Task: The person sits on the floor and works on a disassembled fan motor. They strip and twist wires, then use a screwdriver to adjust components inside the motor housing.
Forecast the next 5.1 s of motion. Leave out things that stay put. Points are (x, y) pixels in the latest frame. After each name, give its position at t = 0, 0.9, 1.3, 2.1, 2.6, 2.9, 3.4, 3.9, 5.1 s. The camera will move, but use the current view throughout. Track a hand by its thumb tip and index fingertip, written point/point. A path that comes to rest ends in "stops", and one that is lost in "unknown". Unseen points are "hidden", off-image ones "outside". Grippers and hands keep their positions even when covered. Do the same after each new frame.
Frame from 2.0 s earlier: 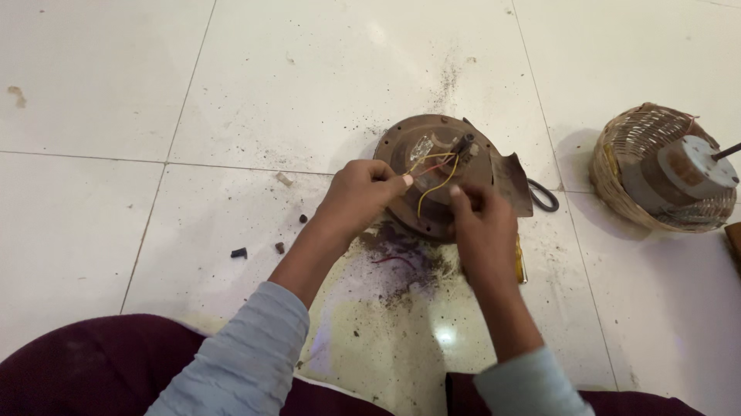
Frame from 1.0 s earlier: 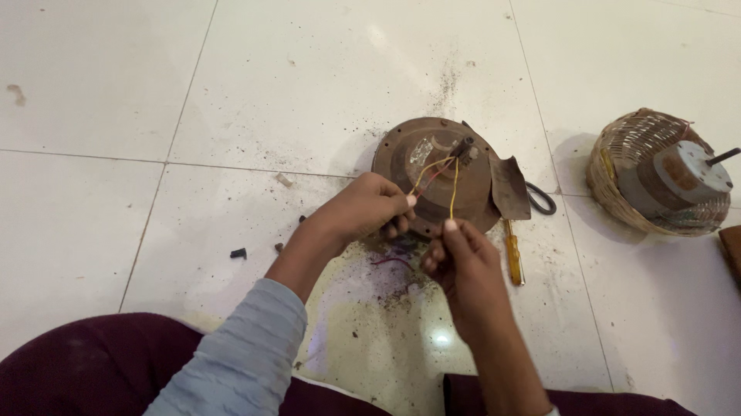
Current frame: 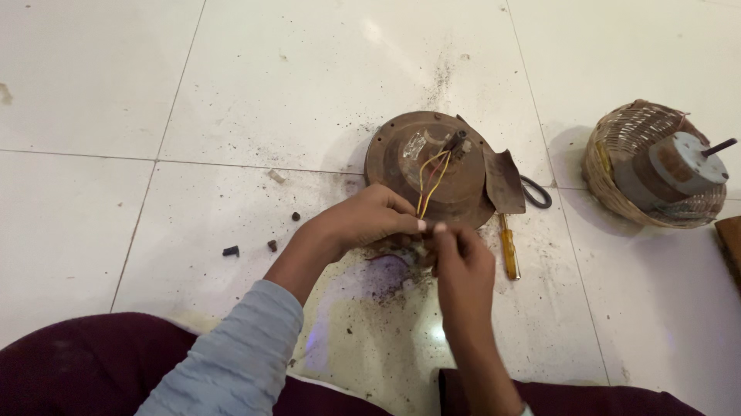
yellow and red motor wires: (432, 183) (440, 175) (442, 170) (446, 175) (431, 170) (434, 173) (426, 166) (422, 155) (432, 169)
yellow-handled screwdriver: (508, 246) (508, 246) (508, 246) (508, 246) (508, 246) (508, 246) (508, 246) (508, 246) (517, 135)
brown sandpaper piece: (504, 181) (504, 181) (504, 181) (504, 181) (504, 181) (497, 168) (493, 206) (502, 218) (502, 218)
left hand: (426, 227)/(420, 238) (433, 184)/(436, 206) (425, 192)/(432, 218) (435, 189)/(429, 219) (417, 187)/(415, 207) (429, 197)/(399, 236) (401, 184)/(381, 209) (390, 158)/(375, 175) (450, 190)/(416, 139)
right hand: (440, 229)/(428, 237) (426, 220)/(407, 236) (444, 181)/(428, 206) (438, 213)/(414, 228) (421, 253)/(414, 276) (478, 188)/(484, 193) (494, 206)/(500, 189) (527, 195)/(536, 195) (538, 118)/(520, 126)

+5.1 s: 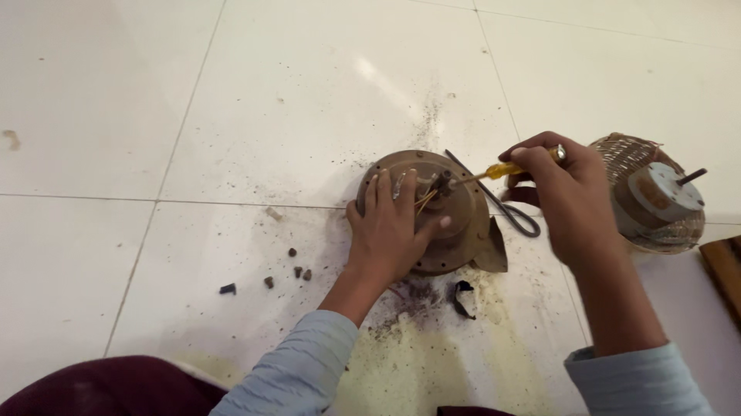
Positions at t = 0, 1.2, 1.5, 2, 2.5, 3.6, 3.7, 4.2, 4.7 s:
yellow-handled screwdriver: (501, 171) (501, 187) (487, 178) (497, 173) (490, 185) (529, 206) (537, 191) (485, 176) (492, 183)
left hand: (443, 220)/(409, 171) (450, 245)/(409, 173) (453, 246)/(409, 171) (452, 244)/(409, 171) (452, 245)/(410, 171) (389, 294)/(390, 297) (363, 331)/(351, 337) (435, 253)/(387, 177) (433, 266)/(393, 188)
right hand: (522, 152)/(505, 159) (526, 180)/(507, 186) (510, 169)/(491, 172) (524, 158)/(505, 170) (517, 165)/(494, 178) (575, 195)/(561, 197) (573, 188)/(556, 185) (503, 167)/(486, 169) (522, 155)/(503, 165)

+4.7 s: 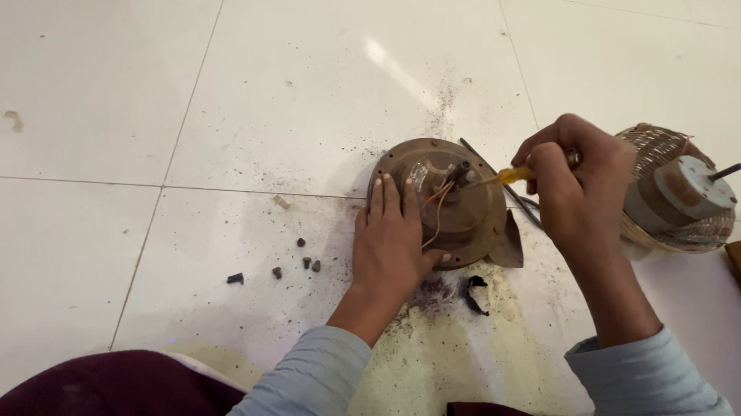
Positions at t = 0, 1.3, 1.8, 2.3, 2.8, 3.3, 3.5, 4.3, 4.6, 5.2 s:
yellow-handled screwdriver: (512, 174) (557, 144) (482, 224) (557, 170) (500, 199) (479, 214) (476, 212) (481, 223) (481, 223) (482, 205)
left hand: (443, 258)/(404, 177) (450, 258)/(412, 181) (452, 227)/(405, 179) (349, 192)/(315, 191) (365, 196)/(333, 196) (374, 196)/(346, 195) (381, 196)/(351, 191) (453, 242)/(434, 168) (444, 244)/(435, 174) (443, 245)/(442, 174)
right hand: (544, 146)/(522, 155) (607, 146)/(590, 131) (494, 215)/(484, 217) (536, 197)/(528, 197) (479, 211)/(475, 227) (490, 213)/(479, 233) (491, 213)/(485, 240) (488, 237)/(485, 217) (486, 234)/(485, 213) (491, 210)/(490, 199)

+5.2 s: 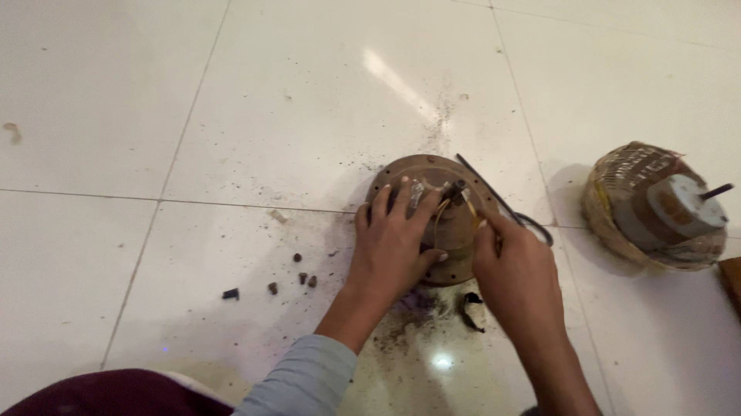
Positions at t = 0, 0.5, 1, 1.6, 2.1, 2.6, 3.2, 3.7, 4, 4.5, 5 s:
round rusty fan motor housing: (433, 220) (435, 219) (433, 218) (430, 224) (429, 238) (426, 238) stops
yellow and red motor wires: (441, 209) (433, 212) (428, 207) (421, 206) (399, 181) (404, 179) (404, 176) (424, 178) (436, 183) stops
yellow-handled screwdriver: (478, 220) (505, 226) (532, 233) (476, 219) (469, 254) (453, 273) (480, 228) (485, 252) (466, 263) (459, 264) (460, 264)
left hand: (440, 259)/(438, 188) (425, 229)/(416, 173) (407, 210)/(413, 174) (404, 208)/(401, 168) (430, 247)/(420, 183) (438, 236)/(414, 192) (438, 235)/(425, 187) (442, 241)/(428, 201) (429, 238)/(410, 205) (431, 234)/(424, 207) (432, 233)/(424, 208)
right hand: (487, 225)/(486, 214) (498, 226)/(482, 228) (526, 223)/(518, 234) (464, 230)/(457, 215) (459, 260)/(450, 241) (461, 272)/(447, 273) (473, 229)/(475, 220) (478, 264)/(479, 260) (462, 278)/(467, 264) (465, 273)/(454, 276) (460, 273)/(451, 269)

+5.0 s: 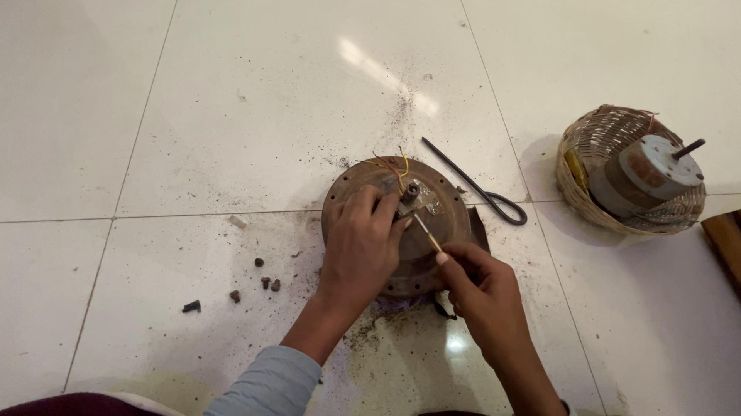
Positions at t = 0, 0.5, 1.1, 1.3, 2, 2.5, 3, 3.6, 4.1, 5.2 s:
right hand: (439, 258)/(432, 255) (445, 259)/(438, 258) (431, 253)/(427, 238) (433, 247)/(432, 243) (434, 251)/(432, 247) (436, 247)/(433, 245) (435, 248)/(434, 247) (439, 242)/(444, 247) (435, 241)/(435, 252) (432, 258)/(436, 241)

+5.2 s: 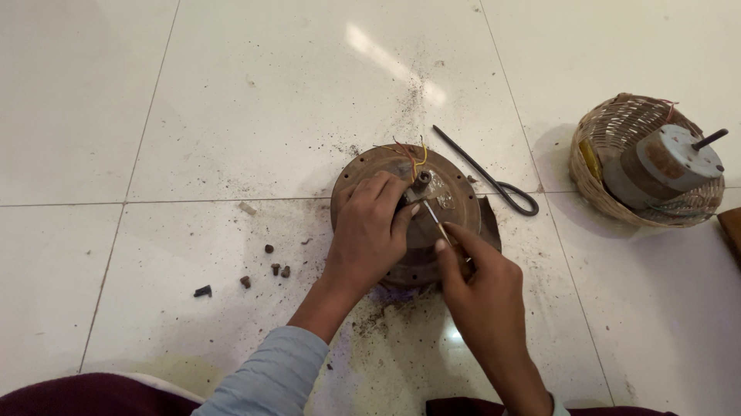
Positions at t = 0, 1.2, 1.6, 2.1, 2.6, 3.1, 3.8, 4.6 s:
right hand: (440, 248)/(445, 231) (447, 246)/(447, 236) (450, 239)/(438, 255) (441, 244)/(442, 250) (464, 248)/(439, 250) (455, 244)/(437, 251) (447, 253)/(447, 240) (465, 243)/(446, 252)

